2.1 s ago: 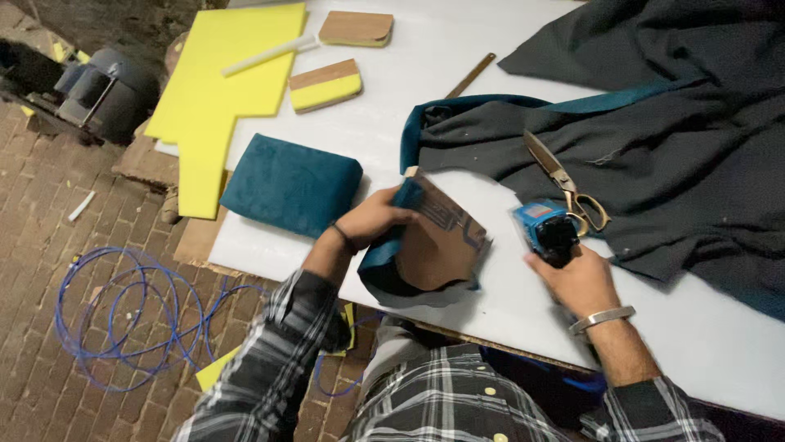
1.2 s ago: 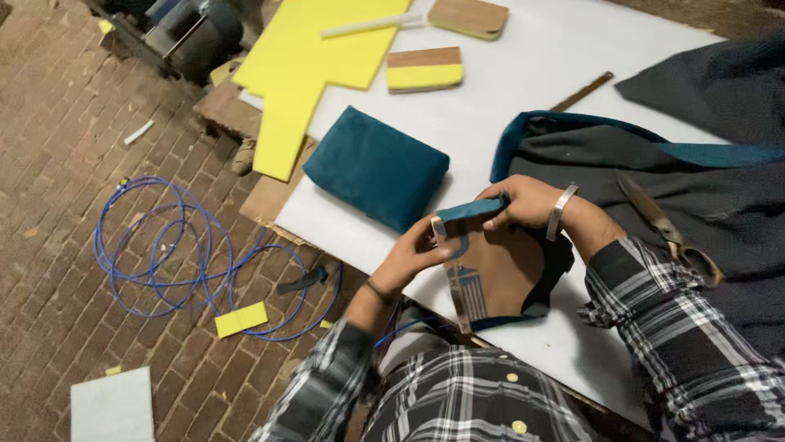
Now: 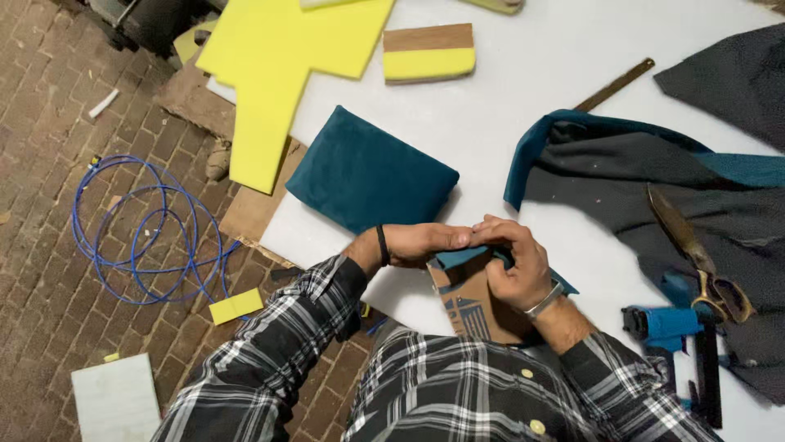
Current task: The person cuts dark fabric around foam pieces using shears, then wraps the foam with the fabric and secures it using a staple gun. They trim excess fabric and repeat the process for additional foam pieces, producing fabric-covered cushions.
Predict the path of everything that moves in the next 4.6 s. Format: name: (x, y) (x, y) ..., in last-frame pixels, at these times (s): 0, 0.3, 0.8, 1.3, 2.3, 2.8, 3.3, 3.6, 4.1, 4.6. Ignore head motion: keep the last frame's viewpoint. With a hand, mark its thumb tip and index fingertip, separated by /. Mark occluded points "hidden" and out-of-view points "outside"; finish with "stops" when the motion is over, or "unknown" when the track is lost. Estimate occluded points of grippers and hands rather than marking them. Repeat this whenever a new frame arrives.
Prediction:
cardboard-backed panel wrapped in teal fabric: (491, 292) (506, 287) (496, 277) (500, 284) (505, 289) (494, 282) (498, 282) (502, 304) (495, 301) (485, 303)
blue pneumatic staple gun: (675, 350) (675, 350) (675, 350) (675, 350) (574, 303) (547, 296) (588, 323) (671, 347) (650, 349) (650, 349)
left hand: (465, 233)/(487, 236) (478, 244)/(498, 233) (484, 221)/(494, 242) (487, 255)/(504, 238) (495, 276)/(513, 238) (494, 235)/(527, 236) (486, 220)/(501, 231) (446, 299)/(446, 277) (483, 250)/(477, 219) (482, 254)/(477, 238)
right hand: (495, 257)/(487, 233) (588, 242)/(587, 232) (503, 238)/(493, 261) (551, 263)/(541, 271) (539, 327)/(552, 334) (513, 329)/(529, 334) (560, 341)/(586, 348) (636, 359)/(693, 339) (535, 277)/(555, 260) (513, 258)/(511, 251)

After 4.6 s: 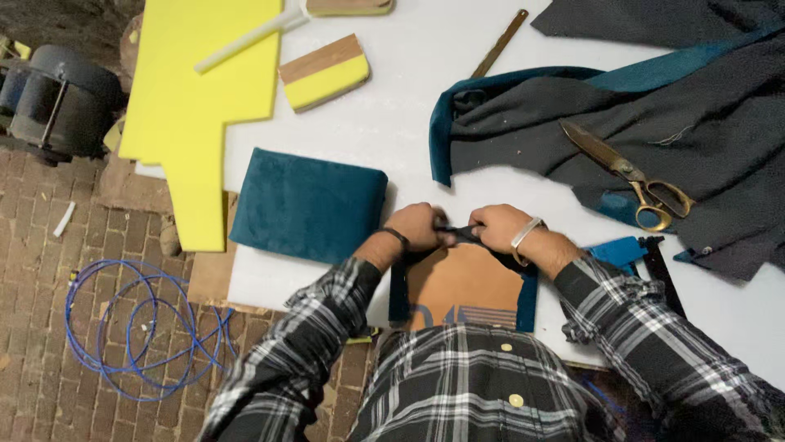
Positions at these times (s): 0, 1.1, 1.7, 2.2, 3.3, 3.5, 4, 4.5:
cardboard-backed panel wrapped in teal fabric: (464, 280) (479, 259) (480, 242) (477, 242) (474, 268) (470, 270) (465, 276) (472, 279)
blue pneumatic staple gun: (632, 264) (632, 264) (625, 267) (522, 277) (642, 291) stops
brass-handled shears: (632, 176) (632, 176) (632, 176) (632, 176) (620, 170) (597, 206) (502, 285) (523, 279)
left hand: (444, 236)/(436, 223) (493, 250)/(494, 233) (470, 240)/(468, 210) (474, 244)/(471, 213) (462, 237)/(458, 230) (449, 216)/(450, 198) (462, 213)/(462, 202) (461, 207)/(459, 203)
right hand: (474, 229)/(471, 224) (494, 263)/(497, 264) (594, 287)/(632, 274) (498, 300)/(508, 289) (622, 213)/(639, 203) (597, 256)/(592, 259) (521, 302)/(508, 334) (519, 322)/(529, 331)

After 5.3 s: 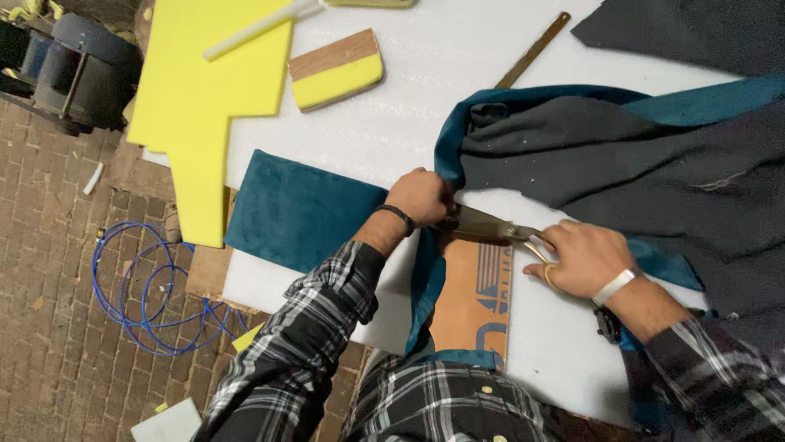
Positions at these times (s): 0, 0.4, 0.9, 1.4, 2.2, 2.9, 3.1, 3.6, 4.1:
cardboard-backed panel wrapped in teal fabric: (464, 292) (462, 290) (461, 282) (497, 278) (504, 277) (502, 274) stops
brass-handled shears: (509, 233) (509, 231) (516, 237) (546, 317) (506, 294) (498, 349) (476, 348) (444, 329) (456, 293)
left hand: (447, 206)/(448, 202) (442, 195)/(449, 194) (435, 173)/(438, 172) (455, 284)/(455, 248) (428, 276)/(430, 270) (420, 271)/(418, 265) (413, 271)/(395, 263) (402, 277)/(390, 268) (399, 292)/(384, 272)
right hand: (528, 274)/(554, 250) (522, 265)/(550, 251) (527, 275)/(551, 262) (558, 354)/(581, 351) (547, 308)/(568, 282) (536, 356)/(547, 383) (505, 344)/(509, 375) (456, 343)/(466, 366) (467, 327)/(474, 345)

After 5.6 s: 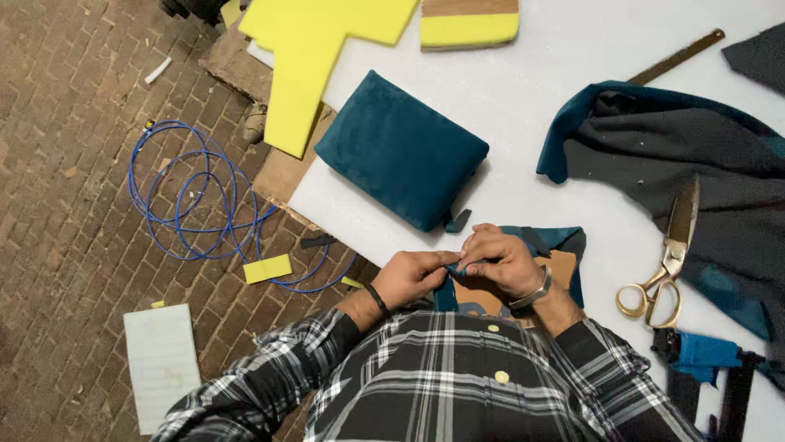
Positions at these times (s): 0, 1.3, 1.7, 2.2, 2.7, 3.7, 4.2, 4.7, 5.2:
cardboard-backed panel wrapped in teal fabric: (515, 273) (532, 278) (547, 279) (551, 256) (557, 251) (531, 228) (539, 228) (538, 217) (518, 184)
blue pneumatic staple gun: (709, 374) (709, 374) (709, 374) (707, 372) (557, 321) (565, 307) (568, 315) stops
left hand: (445, 273)/(460, 252) (465, 276)/(480, 250) (490, 275)/(490, 285) (506, 269)/(514, 247) (507, 270)/(520, 242) (480, 284)/(489, 230) (482, 303)/(506, 238) (519, 220)/(529, 187) (499, 237)/(489, 180)
right hand: (466, 274)/(465, 271) (484, 280)/(474, 271) (502, 305)/(485, 296) (657, 365)/(743, 386) (535, 344)/(555, 329) (533, 293)/(554, 273) (595, 223)/(577, 213) (571, 219)/(545, 226) (526, 178)/(523, 185)

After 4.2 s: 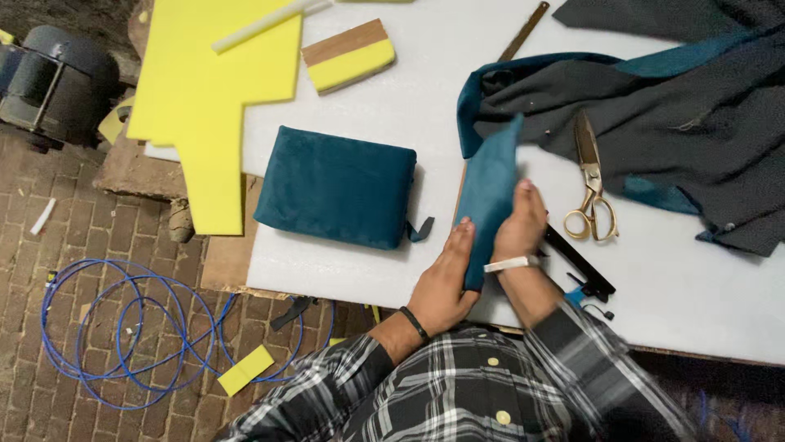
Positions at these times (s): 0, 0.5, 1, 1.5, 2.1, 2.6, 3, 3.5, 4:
cardboard-backed panel wrapped in teal fabric: (488, 203) (483, 195) (453, 173) (459, 215) (486, 226) (494, 221) (493, 226) (484, 229) (487, 228)
blue pneumatic staple gun: (567, 268) (567, 268) (567, 268) (535, 269) (486, 288) (480, 282) (474, 288) (476, 293) (514, 269)
left hand: (473, 291)/(466, 222) (469, 204)/(463, 174) (459, 225)/(428, 180) (437, 247)/(421, 209) (459, 262)/(446, 226) (462, 270)/(452, 227) (452, 282)/(450, 239) (419, 255)/(444, 228) (470, 216)/(458, 225)
right hand: (530, 178)/(512, 178) (510, 185)/(492, 201) (458, 167)/(457, 174) (523, 279)/(546, 227) (510, 288)/(511, 268) (512, 292)/(514, 275) (506, 302)/(508, 285) (505, 309)/(500, 286) (528, 294)/(531, 278)

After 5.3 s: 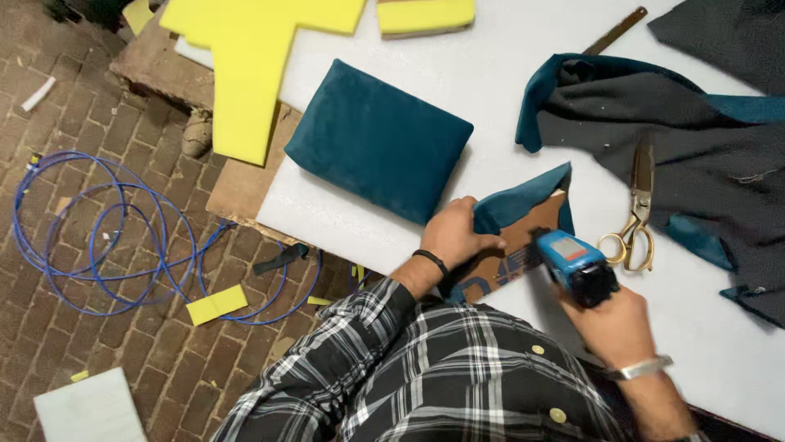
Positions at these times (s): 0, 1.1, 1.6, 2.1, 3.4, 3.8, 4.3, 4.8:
cardboard-backed panel wrapped in teal fabric: (509, 233) (509, 207) (529, 220) (557, 229) (572, 229) (582, 232) stops
blue pneumatic staple gun: (574, 270) (663, 319) stops
brass-handled shears: (639, 209) (641, 206) (670, 223) (784, 322) (713, 309) (684, 306) (691, 309) (702, 221)
narrow teal fabric strip: hidden hidden hidden hidden (621, 261) (635, 265) (641, 270) (463, 185)
left hand: (502, 242)/(474, 215) (552, 266)/(552, 251) (581, 264)/(577, 259) (639, 261)/(633, 251) (587, 265)/(590, 261) (599, 266)/(609, 266) (616, 274)/(624, 269) (481, 204)/(454, 181)
right hand: (557, 297)/(575, 290) (594, 248)/(619, 256) (634, 252)/(648, 252) (760, 361)/outside (696, 331)/(722, 308) (678, 326)/(693, 309) (661, 335)/(693, 309) (664, 251)/(685, 253)

